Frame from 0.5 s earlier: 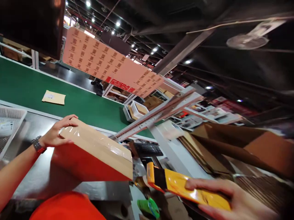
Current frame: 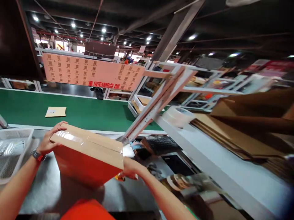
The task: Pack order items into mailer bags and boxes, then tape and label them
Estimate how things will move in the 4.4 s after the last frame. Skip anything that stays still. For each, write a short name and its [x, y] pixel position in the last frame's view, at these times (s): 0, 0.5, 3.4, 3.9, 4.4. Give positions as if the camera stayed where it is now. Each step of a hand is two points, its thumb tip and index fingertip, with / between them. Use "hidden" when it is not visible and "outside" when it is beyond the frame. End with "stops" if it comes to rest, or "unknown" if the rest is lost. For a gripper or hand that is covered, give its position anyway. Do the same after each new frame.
brown cardboard box: [87, 156] [87, 137] [72, 129] [78, 149] [81, 158]
yellow tape dispenser: hidden [133, 162] [121, 171] [124, 174] [125, 182]
left hand: [63, 141]/[66, 129] [80, 136]/[69, 128] [63, 114]/[63, 108] [54, 155]/[53, 152] [57, 156]/[50, 155]

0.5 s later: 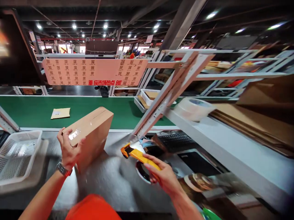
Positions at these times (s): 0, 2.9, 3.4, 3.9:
brown cardboard box: [90, 137] [76, 130] [85, 150] [89, 159]
yellow tape dispenser: [142, 162] [131, 172] [135, 175] [136, 184]
left hand: [83, 137]/[71, 130] [66, 116]/[66, 111] [61, 156]/[61, 153] [64, 157]/[58, 156]
right hand: [142, 161]/[140, 155] [127, 176]/[132, 169] [127, 175]/[130, 170] [109, 156]/[114, 155]

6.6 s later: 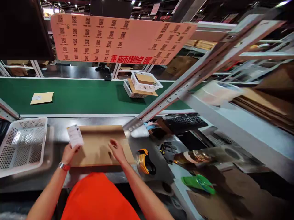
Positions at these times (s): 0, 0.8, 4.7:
white shipping label: [75, 136] [108, 155] [90, 145]
left hand: [81, 142]/[78, 144] [110, 162]/[106, 161] [129, 162]/[126, 160]
right hand: [108, 142]/[109, 141] [112, 164]/[110, 165] [134, 173]/[137, 159]

